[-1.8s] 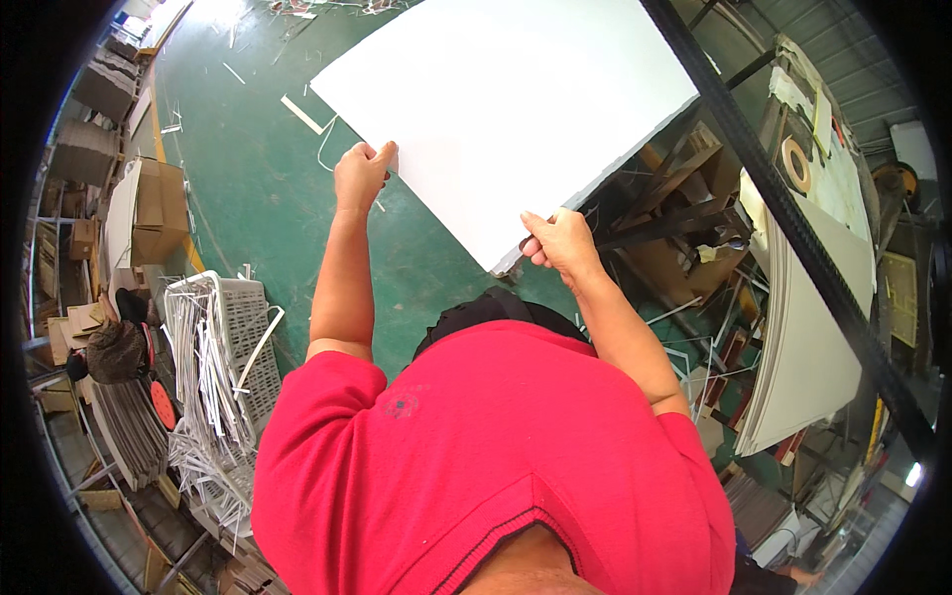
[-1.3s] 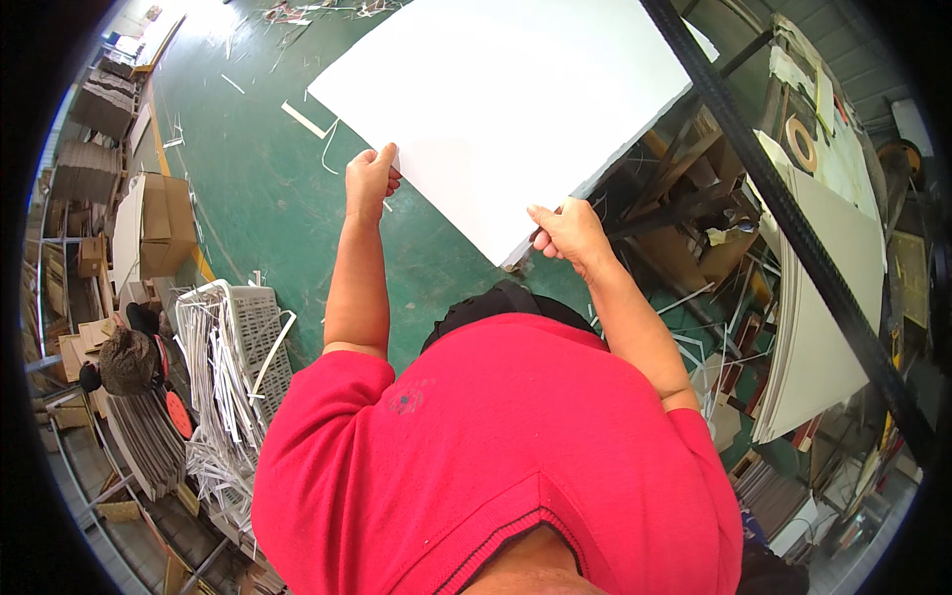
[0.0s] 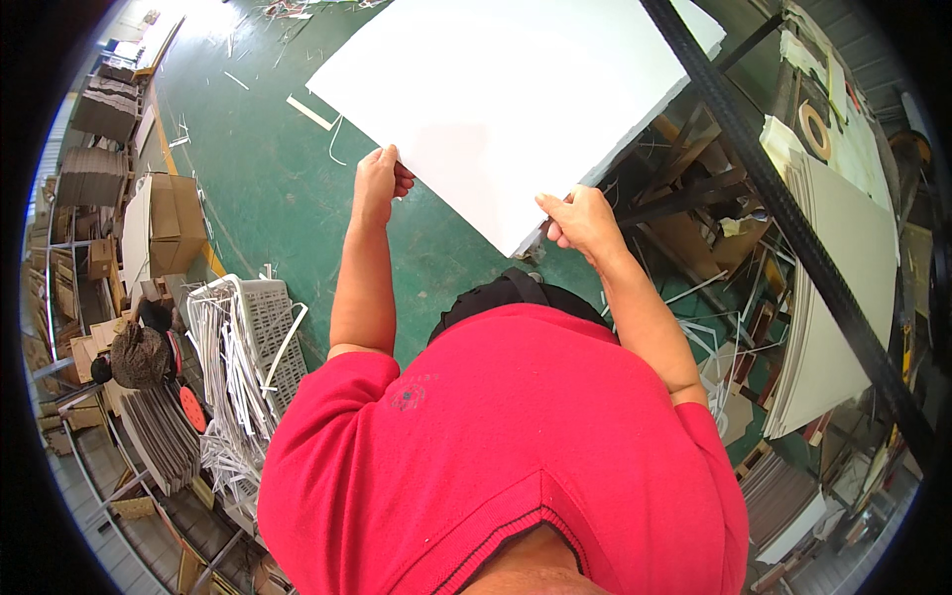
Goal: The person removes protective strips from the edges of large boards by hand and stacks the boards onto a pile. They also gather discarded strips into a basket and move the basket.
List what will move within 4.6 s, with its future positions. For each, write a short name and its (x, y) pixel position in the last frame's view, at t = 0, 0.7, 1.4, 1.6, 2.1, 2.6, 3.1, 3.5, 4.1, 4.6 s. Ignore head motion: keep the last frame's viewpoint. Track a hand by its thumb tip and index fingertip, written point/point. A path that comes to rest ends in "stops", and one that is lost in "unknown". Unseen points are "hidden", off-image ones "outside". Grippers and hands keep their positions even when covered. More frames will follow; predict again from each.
large white-faced board: (506, 89) (519, 103) (580, 63) (605, 57) stops
large white board with grey back: (843, 283) (843, 283) (843, 283) (843, 283) (843, 283) (845, 323) (801, 324) (788, 267) (771, 235) (780, 237)
long cardboard edge strip: hidden hidden hidden hidden hidden (823, 336) (754, 338) (757, 447) (665, 534) (567, 469)
left hand: (392, 145)/(404, 163) (390, 142)/(395, 161) (380, 132)/(383, 151) (378, 142)/(393, 161) (505, 258)/(495, 257) (635, 278)/(624, 282) (757, 310)/(755, 316) (742, 239)/(740, 237) (682, 160)/(682, 170) (680, 156)/(682, 170)
right hand: (541, 198)/(558, 217) (543, 196)/(558, 221) (619, 228)/(623, 238) (743, 306)/(745, 310) (772, 426)/(789, 415) (811, 435)/(816, 435) (756, 480)/(762, 485) (754, 483)/(750, 481) (624, 528)/(626, 520) (560, 510)/(558, 507)

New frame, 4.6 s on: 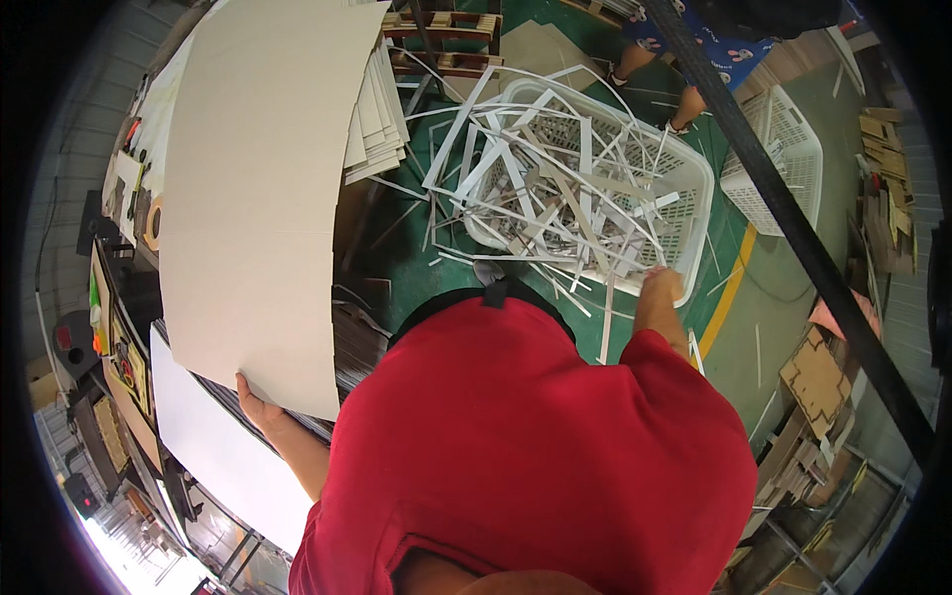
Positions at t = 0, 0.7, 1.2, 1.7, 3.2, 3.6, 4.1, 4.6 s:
large white board with grey back: (253, 201) (256, 187) (262, 174) stops
left hand: (239, 373)/(248, 357) (240, 375)/(249, 361) (254, 395)/(265, 375) (351, 367)/(360, 361) (501, 299)/(503, 305) (500, 277)/(501, 288) (500, 248)/(501, 266) (477, 224)/(476, 233)
right hand: (662, 272)/(659, 274) (571, 238)/(582, 228) (526, 272)/(530, 264) (549, 265)/(550, 259) (650, 299)/(651, 295) (620, 278)/(625, 274) (613, 225)/(636, 220) (573, 226)/(589, 226)

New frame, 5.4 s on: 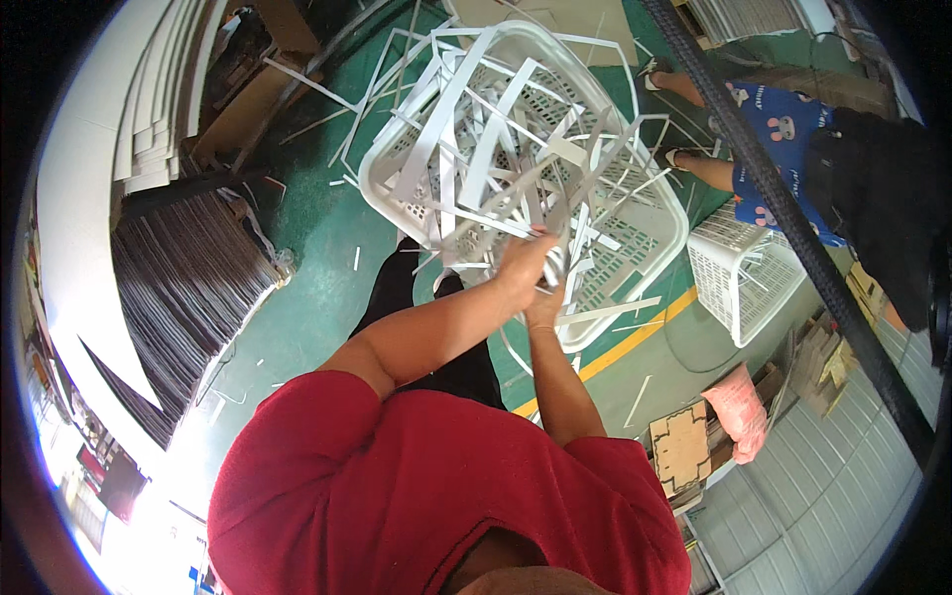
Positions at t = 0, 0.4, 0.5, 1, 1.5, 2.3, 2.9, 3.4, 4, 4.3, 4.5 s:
large white board with grey back: (77, 193) (77, 193) (77, 193) (77, 193) (77, 193) (77, 193) (77, 193) (77, 193) (77, 193) (75, 310) (58, 336)
bunch of white cardboard strips: (513, 178) (595, 230) (604, 254) (526, 178) (501, 167) stops
left hand: (555, 239)/(551, 233) (677, 341)/(688, 343) (683, 374)/(697, 386) (459, 197)/(477, 213) (378, 277)/(381, 280) (351, 261)/(354, 260) (276, 311)/(282, 308) (155, 396)/(159, 378) (128, 364)/(98, 366) (121, 351)/(100, 342) (95, 377)/(82, 372)
right hand: (521, 275)/(545, 259) (676, 353)/(674, 336) (699, 383)/(697, 362) (532, 242)/(562, 201) (515, 348)/(523, 330) (492, 333)/(500, 319) (494, 298)/(500, 283) (495, 281)/(501, 265) (300, 311)/(295, 288) (312, 308)/(314, 290) (320, 299)/(322, 282)

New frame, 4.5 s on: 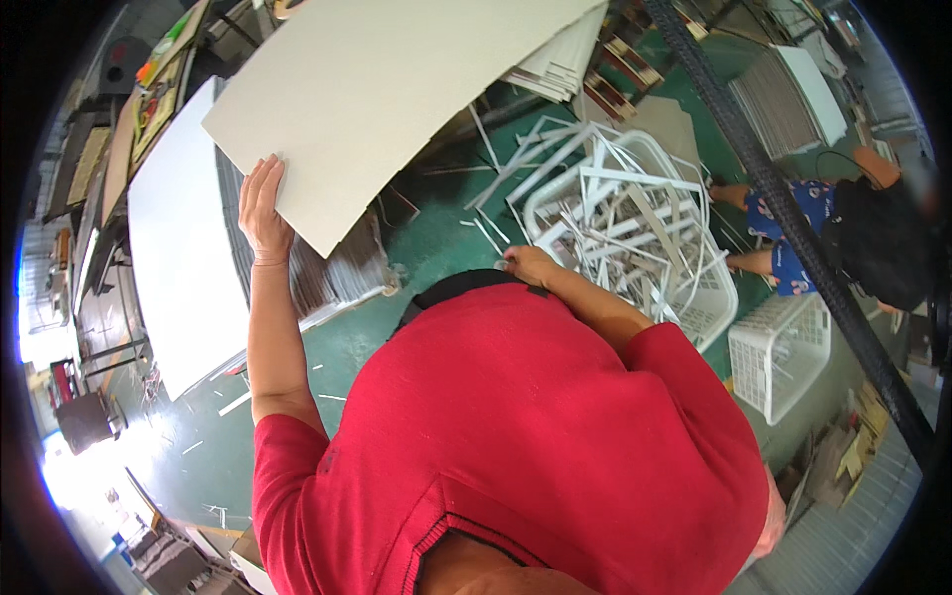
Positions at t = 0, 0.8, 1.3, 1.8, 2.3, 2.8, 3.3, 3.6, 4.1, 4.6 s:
large white board with grey back: (372, 82) (179, 39) (190, 229) (158, 290) (153, 290) (156, 283) (175, 300) (159, 315) (182, 301) (186, 291)
left hand: (285, 180)/(278, 160) (118, 315)/(126, 312) (198, 364)/(201, 354) (202, 382)/(211, 373) (217, 368)/(226, 365) (218, 366)/(225, 369) (195, 391)/(203, 391) (167, 386)/(162, 395) (173, 375)/(169, 387) (175, 379)/(171, 391)
right hand: (505, 266)/(505, 257) (489, 243)/(488, 233) (378, 214)/(377, 208) (277, 277)/(281, 272) (255, 299)/(261, 292) (265, 280)/(271, 275) (241, 291)/(248, 288) (239, 290)/(247, 286) (241, 289)/(250, 281) (247, 280)/(263, 270)

